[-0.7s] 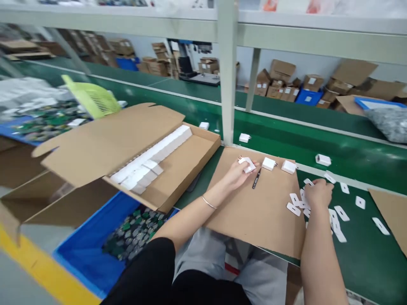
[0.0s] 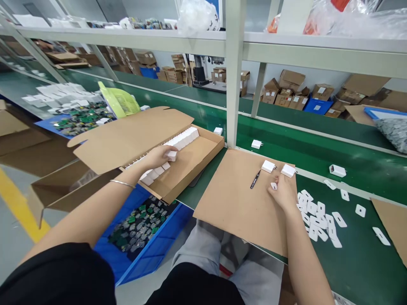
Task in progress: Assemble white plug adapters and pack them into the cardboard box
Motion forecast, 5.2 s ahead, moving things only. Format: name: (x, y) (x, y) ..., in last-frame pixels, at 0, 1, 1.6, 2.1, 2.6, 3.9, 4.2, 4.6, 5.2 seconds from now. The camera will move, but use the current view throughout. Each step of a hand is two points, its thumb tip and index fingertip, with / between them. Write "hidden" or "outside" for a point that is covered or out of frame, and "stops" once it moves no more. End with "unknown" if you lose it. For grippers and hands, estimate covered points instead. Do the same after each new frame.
white plug adapter: (256, 144) (256, 144) (275, 148) (262, 178) (258, 175) (261, 173) (265, 175) stops
white slotted adapter cover: (274, 186) (269, 182) (279, 180) (278, 175) (262, 177) stops
left hand: (172, 159)/(178, 151) (254, 155)/(258, 152) (279, 153)/(273, 145) (266, 185)/(265, 177) (261, 182)/(259, 175) (256, 172)/(262, 173) (262, 177)/(266, 176) stops
right hand: (271, 186)/(274, 179) (269, 182)/(272, 179) (278, 181)/(281, 180) (276, 177)/(279, 175) (261, 180)/(263, 174) (261, 177)/(261, 184) (268, 176)/(266, 183) (264, 176)/(266, 183) (265, 176)/(263, 180)

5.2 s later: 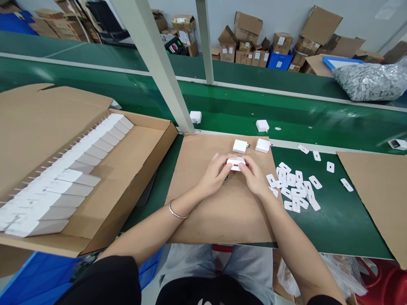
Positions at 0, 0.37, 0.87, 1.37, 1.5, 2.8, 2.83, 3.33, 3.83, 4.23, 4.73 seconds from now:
white plug adapter: (236, 163) (227, 163) (203, 154) (102, 146) (103, 164) (88, 168) stops
white plug adapter: (195, 117) (195, 117) (195, 117) (195, 117) (195, 117) (195, 117) (195, 117) (267, 124) (265, 143) (236, 165) (225, 157)
white slotted adapter cover: (236, 164) (225, 169) (205, 162) (107, 149) hidden hidden hidden hidden hidden hidden hidden
white slotted adapter cover: hidden hidden hidden (284, 161) (283, 160) (245, 165) (245, 165) (247, 164) (249, 164) (250, 157) (241, 164)
left hand: (232, 162)/(238, 158) (224, 149)/(242, 156) (202, 143)/(212, 150) (112, 155)/(111, 137) (103, 164)/(110, 152) (185, 143)/(186, 139) (195, 142)/(197, 138) (267, 129)/(259, 122) (246, 144)/(244, 130) (238, 167)/(232, 157) (236, 167)/(230, 154)
right hand: (239, 162)/(238, 166) (228, 174)/(229, 157) (280, 163)/(288, 159) (284, 164)/(285, 163) (283, 161)/(284, 160) (246, 167)/(249, 162) (246, 167)/(249, 161) (249, 167)/(252, 162) (248, 165)/(251, 157) (248, 159)/(249, 154) (237, 167)/(240, 159)

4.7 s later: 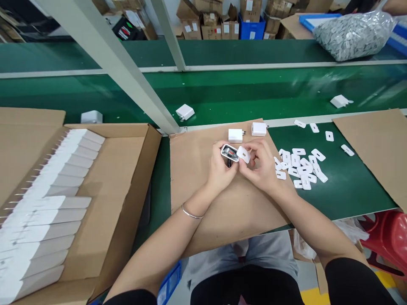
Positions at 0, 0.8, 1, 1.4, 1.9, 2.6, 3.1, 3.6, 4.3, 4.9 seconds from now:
white plug adapter: (230, 153) (237, 154) (237, 158) (242, 157) (234, 151) (230, 153) (225, 152) (150, 181) (231, 177) (230, 175)
white slotted adapter cover: (244, 154) (234, 152) (235, 157) (239, 157) (240, 153) (239, 157) (234, 153) (179, 163) (232, 171) (230, 172)
left hand: (238, 159)/(229, 146) (230, 152)/(235, 147) (230, 158)/(235, 150) (235, 160)/(240, 148) (237, 150)/(243, 145) (233, 154)/(238, 140) (219, 138)/(231, 129) (151, 144)/(164, 128) (225, 166)/(226, 171) (225, 166)/(224, 172)
right hand: (240, 159)/(241, 149) (236, 158)/(236, 146) (238, 153)/(238, 149) (241, 151)/(236, 146) (240, 149)/(246, 151) (236, 156)/(242, 151) (238, 154)/(236, 134) (245, 143)/(246, 130) (231, 165)/(240, 169) (228, 167)/(241, 169)

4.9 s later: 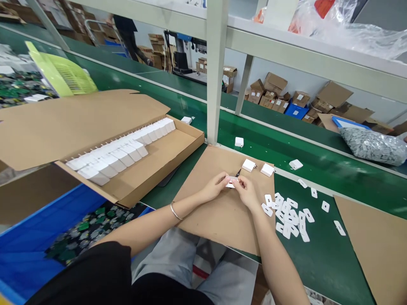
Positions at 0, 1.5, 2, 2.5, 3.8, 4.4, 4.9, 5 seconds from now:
white plug adapter: (232, 181) (145, 145) stops
white plug adapter: (239, 142) (239, 142) (239, 142) (291, 160) (256, 162) (245, 160) (247, 157) (247, 157)
white slotted adapter cover: hidden (302, 185) (301, 184) (283, 182) (257, 171) (244, 173) (240, 171) (240, 172)
left hand: (231, 177)/(227, 184) (152, 145)/(149, 143) (212, 152)/(212, 151) (280, 158)/(270, 155) (246, 182)/(244, 171) (243, 181)/(245, 170) (237, 170)/(241, 170) (236, 170)/(240, 170)
right hand: (232, 179)/(240, 187) (280, 188)/(285, 185) (286, 186)/(299, 184) (283, 185)/(284, 182) (256, 176)/(257, 171) (242, 178)/(244, 172) (240, 177)/(241, 170) (241, 175)/(241, 172)

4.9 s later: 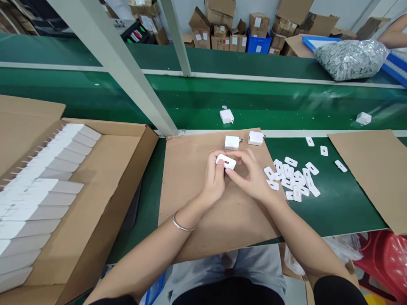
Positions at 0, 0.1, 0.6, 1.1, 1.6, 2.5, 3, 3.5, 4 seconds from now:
white plug adapter: (226, 162) (225, 162) (230, 163) (231, 163) (233, 165) (232, 161) (234, 162) (232, 159) (228, 164)
white slotted adapter cover: (226, 161) (225, 162) (229, 164) (230, 166) (233, 166) (232, 162) (234, 163) (232, 164) (228, 167)
left hand: (220, 159)/(226, 156) (219, 160)/(225, 157) (223, 168)/(229, 155) (221, 162)/(231, 154) (230, 162)/(237, 159) (231, 161)/(236, 156) (232, 163)/(238, 157) (220, 153)/(234, 148) (225, 153)/(228, 143)
right hand: (228, 167)/(227, 157) (229, 163)/(228, 158) (231, 159)/(231, 159) (233, 159)/(239, 166) (233, 159)/(242, 170) (233, 159)/(243, 168) (231, 160)/(243, 168) (232, 160)/(235, 162) (252, 159)/(260, 154)

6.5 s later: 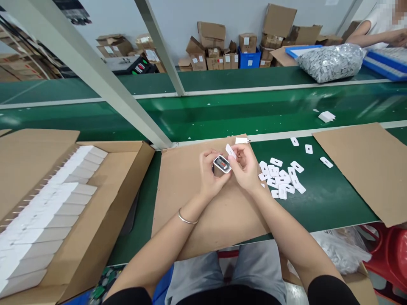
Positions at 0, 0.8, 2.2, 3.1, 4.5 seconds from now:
white plug adapter: (222, 164) (210, 160) (216, 159) (222, 159) (200, 141)
white slotted adapter cover: (231, 152) (223, 159) (217, 159) (223, 161) hidden
left hand: (231, 168)/(220, 156) (224, 164)/(208, 154) (212, 160)/(218, 153) (217, 157)/(223, 155) (201, 135)/(201, 133)
right hand: (229, 156)/(230, 151) (222, 163)/(222, 158) (221, 158)/(224, 156) (223, 155)/(233, 164) (254, 148)/(260, 142)

